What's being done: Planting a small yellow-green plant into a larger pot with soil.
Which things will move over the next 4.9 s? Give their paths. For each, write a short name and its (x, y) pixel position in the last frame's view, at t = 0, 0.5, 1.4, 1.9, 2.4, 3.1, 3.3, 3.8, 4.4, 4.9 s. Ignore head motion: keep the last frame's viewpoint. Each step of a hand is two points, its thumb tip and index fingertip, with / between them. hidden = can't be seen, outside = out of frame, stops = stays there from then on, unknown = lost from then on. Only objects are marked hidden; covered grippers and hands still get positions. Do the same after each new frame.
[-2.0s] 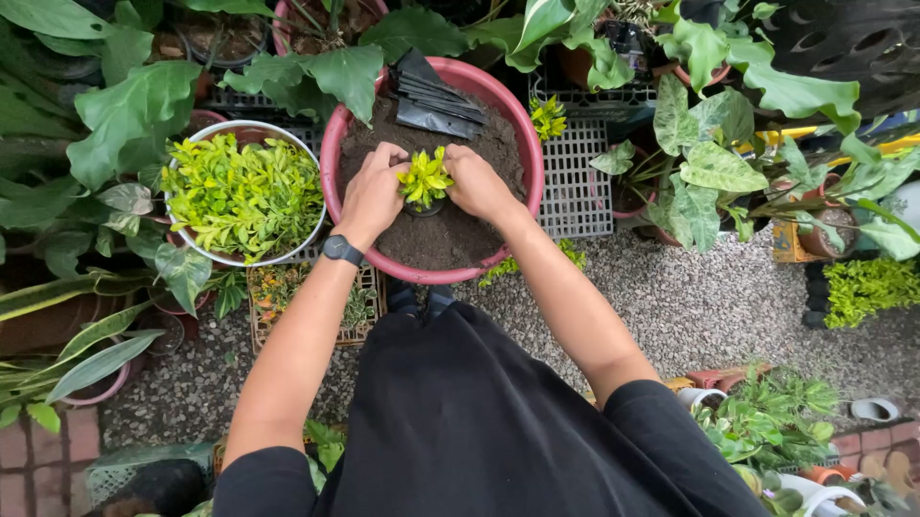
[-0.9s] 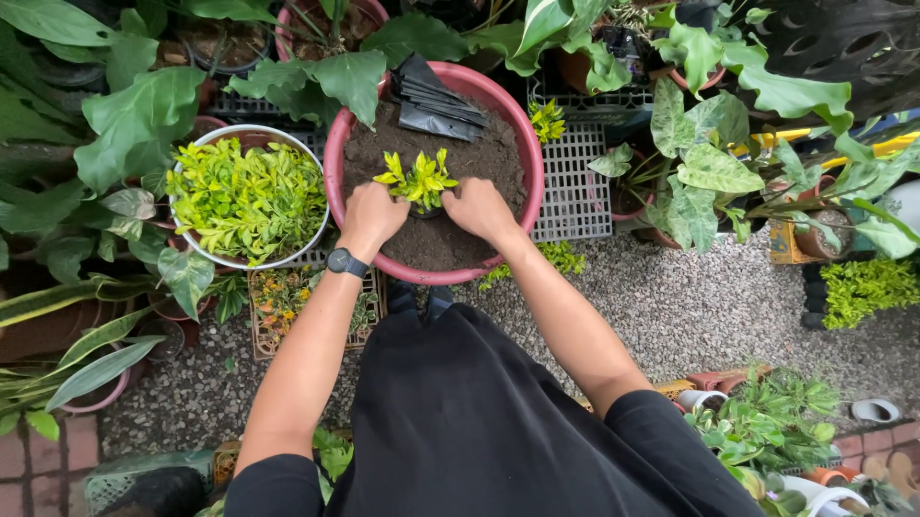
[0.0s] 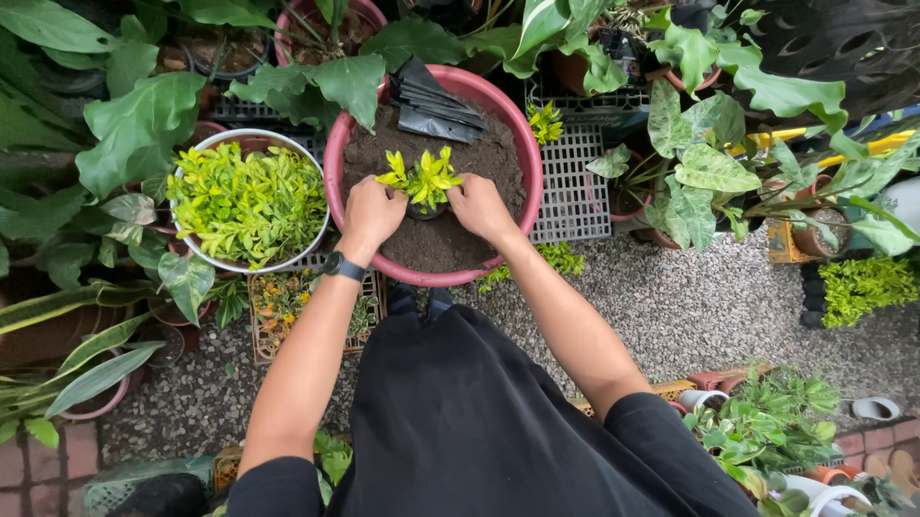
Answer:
left hand: (398, 190)/(394, 188) (394, 195)/(391, 186) (409, 205)/(408, 189) (409, 206)/(400, 182) (417, 214)/(415, 194) (396, 196)/(402, 178) (398, 185)/(406, 176) (399, 191)/(404, 178) (410, 205)/(404, 174) (398, 195)/(395, 191)
right hand: (452, 186)/(455, 192) (449, 186)/(459, 190) (447, 199)/(442, 174) (443, 210)/(438, 188) (448, 208)/(435, 186) (456, 196)/(453, 184) (452, 193)/(450, 181) (448, 198)/(454, 189) (453, 186)/(444, 173) (446, 190)/(456, 191)

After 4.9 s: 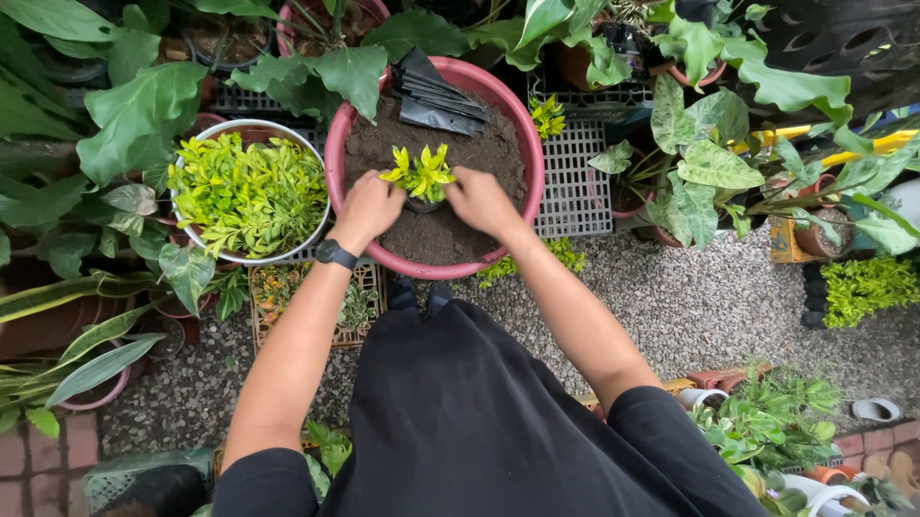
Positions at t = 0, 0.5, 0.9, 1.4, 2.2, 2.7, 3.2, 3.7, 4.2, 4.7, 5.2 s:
small yellow-green plant in black nursery bag: (423, 180) (423, 180) (419, 179) (421, 181) (435, 181) (434, 183) (426, 181) (427, 179) (428, 159) (426, 172) (425, 174)
left hand: (398, 189)/(395, 185) (395, 189)/(391, 192) (385, 181)/(382, 191) (392, 189)/(391, 193) (412, 199)/(415, 179) (404, 201)/(416, 175) (398, 192)/(406, 170) (418, 210)/(399, 163) (422, 170)/(416, 147) (417, 200)/(401, 162) (423, 197)/(407, 168)
right hand: (446, 185)/(456, 186) (450, 183)/(454, 182) (456, 175)/(463, 182) (457, 181)/(463, 184) (476, 182)/(462, 172) (460, 170)/(431, 164) (463, 257)/(458, 223) (465, 241)/(455, 231) (422, 209)/(413, 193) (456, 210)/(451, 196) (451, 185)/(452, 172)

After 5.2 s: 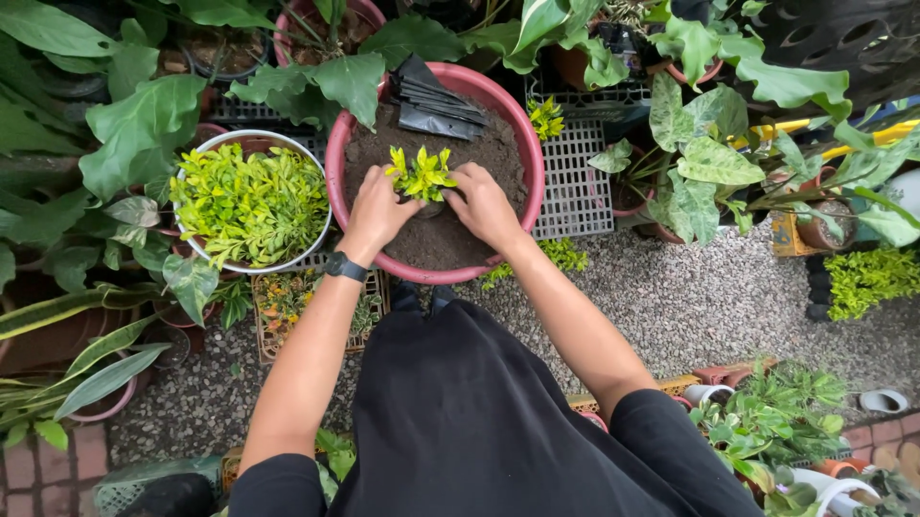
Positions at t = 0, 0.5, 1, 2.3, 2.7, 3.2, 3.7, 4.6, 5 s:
small yellow-green plant in black nursery bag: (423, 181) (422, 183) (425, 186) (425, 183) (424, 184) (423, 186) (424, 185) (428, 193) (429, 199)
left hand: (421, 204)/(405, 175) (391, 196)/(380, 175) (403, 188)/(399, 179) (394, 192)/(404, 173) (389, 186)/(383, 183) (399, 200)/(393, 205) (388, 196)/(381, 208) (411, 214)/(411, 193) (406, 218)/(412, 200)
right hand: (448, 191)/(450, 178) (454, 188)/(454, 183) (462, 182)/(455, 169) (454, 172)/(429, 163) (461, 178)/(465, 179) (448, 193)/(452, 193) (465, 183)/(468, 189) (444, 210)/(441, 187) (441, 211)/(434, 196)

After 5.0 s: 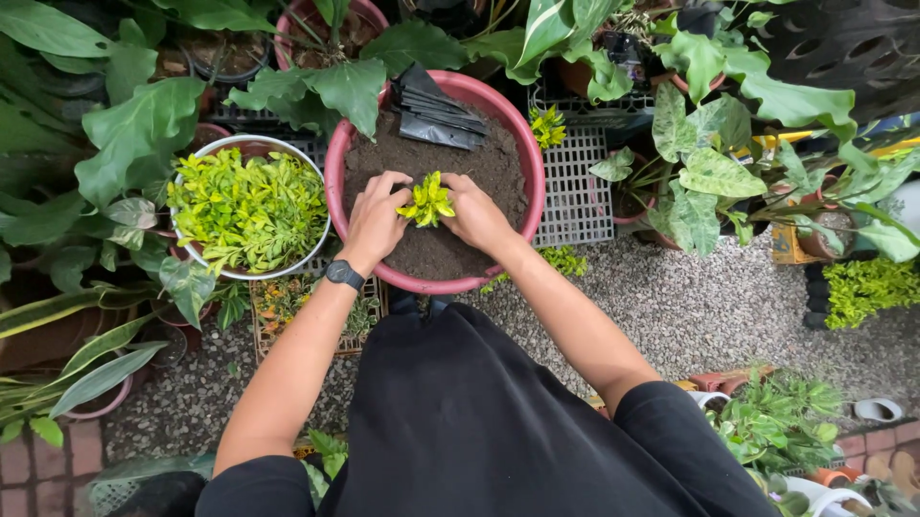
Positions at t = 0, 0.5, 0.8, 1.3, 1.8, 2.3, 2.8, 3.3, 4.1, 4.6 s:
left hand: (405, 221)/(411, 204) (393, 205)/(399, 190) (422, 220)/(407, 181) (391, 197)/(386, 181) (409, 214)/(399, 193) (404, 202)/(395, 184) (395, 202)/(394, 190) (393, 197)/(396, 182) (403, 195)/(393, 187) (403, 199)/(392, 190)
right hand: (440, 215)/(433, 200) (453, 202)/(452, 191) (453, 193)/(445, 184) (461, 204)/(454, 195) (447, 231)/(421, 213) (468, 198)/(457, 188) (451, 204)/(436, 192) (450, 201)/(449, 189) (451, 193)/(461, 191) (450, 197)/(460, 191)

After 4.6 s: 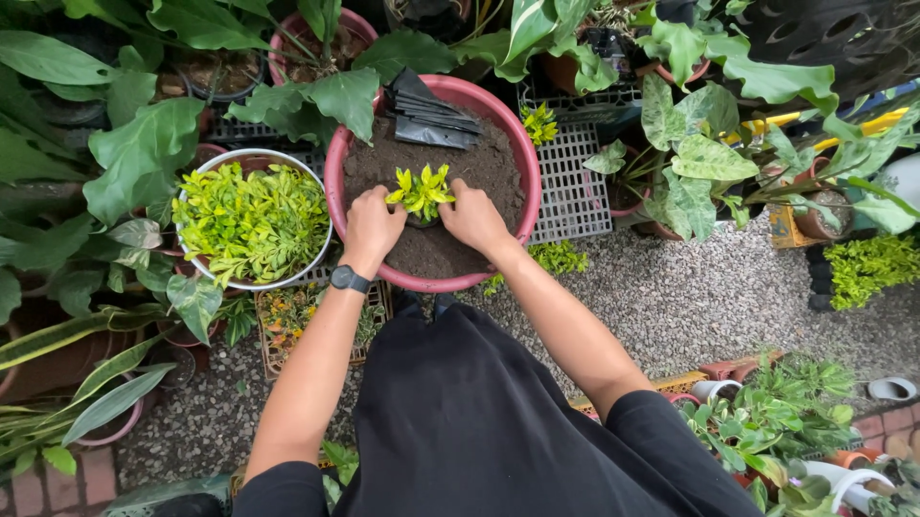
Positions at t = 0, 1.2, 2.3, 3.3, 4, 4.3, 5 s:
small yellow-green plant in black nursery bag: (423, 197) (421, 194) (425, 197) (426, 175) (434, 167) (450, 170) (436, 163)
left hand: (398, 204)/(387, 197) (393, 204)/(387, 220) (402, 210)/(395, 214) (454, 220)/(431, 169) (460, 214)/(413, 149) (444, 228)/(393, 132) (359, 153)/(395, 119)
right hand: (444, 200)/(454, 194) (448, 193)/(456, 197) (450, 199)/(452, 202) (512, 139)/(481, 111) (464, 163)/(435, 158) (482, 158)/(453, 152) (473, 148)/(443, 139)

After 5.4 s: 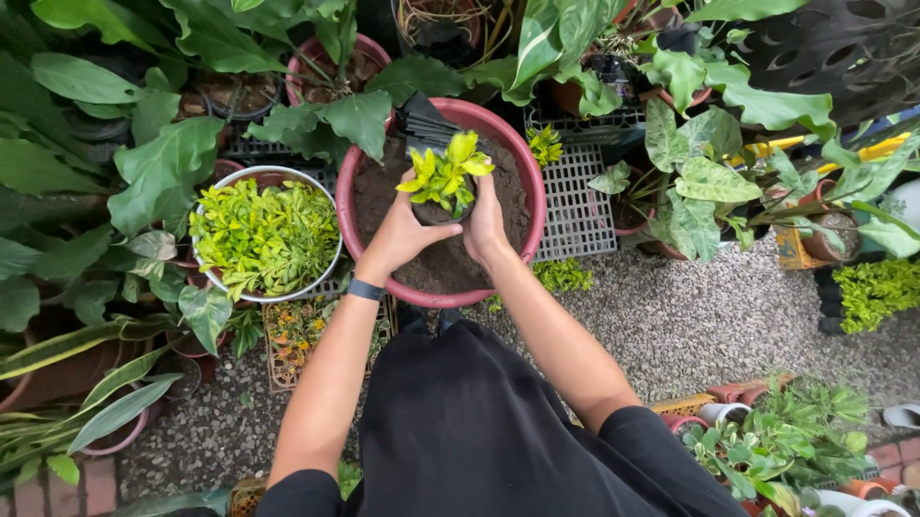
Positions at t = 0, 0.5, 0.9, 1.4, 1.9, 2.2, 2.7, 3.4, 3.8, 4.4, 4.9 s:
small yellow-green plant in black nursery bag: (443, 181) (412, 174) (422, 178) (440, 174) (395, 172) (407, 162) (456, 174) (459, 184) (543, 212) stops
left hand: (461, 231)/(429, 164) (443, 231)/(424, 172) (453, 235)/(426, 172) (455, 229)/(425, 158) (448, 231)/(420, 164) (447, 216)/(400, 171) (444, 223)/(423, 195) (444, 236)/(423, 206) (457, 259)/(445, 231) (353, 252)/(364, 249) (376, 251)/(388, 240)
right hand: (487, 163)/(455, 156) (521, 153)/(488, 133) (511, 159)/(476, 139) (466, 189)/(462, 184) (456, 184)/(453, 181) (463, 182)/(461, 185) (469, 197)/(468, 186) (470, 206)/(468, 197) (474, 173)/(476, 170) (361, 217)/(352, 191) (426, 279)/(422, 263)

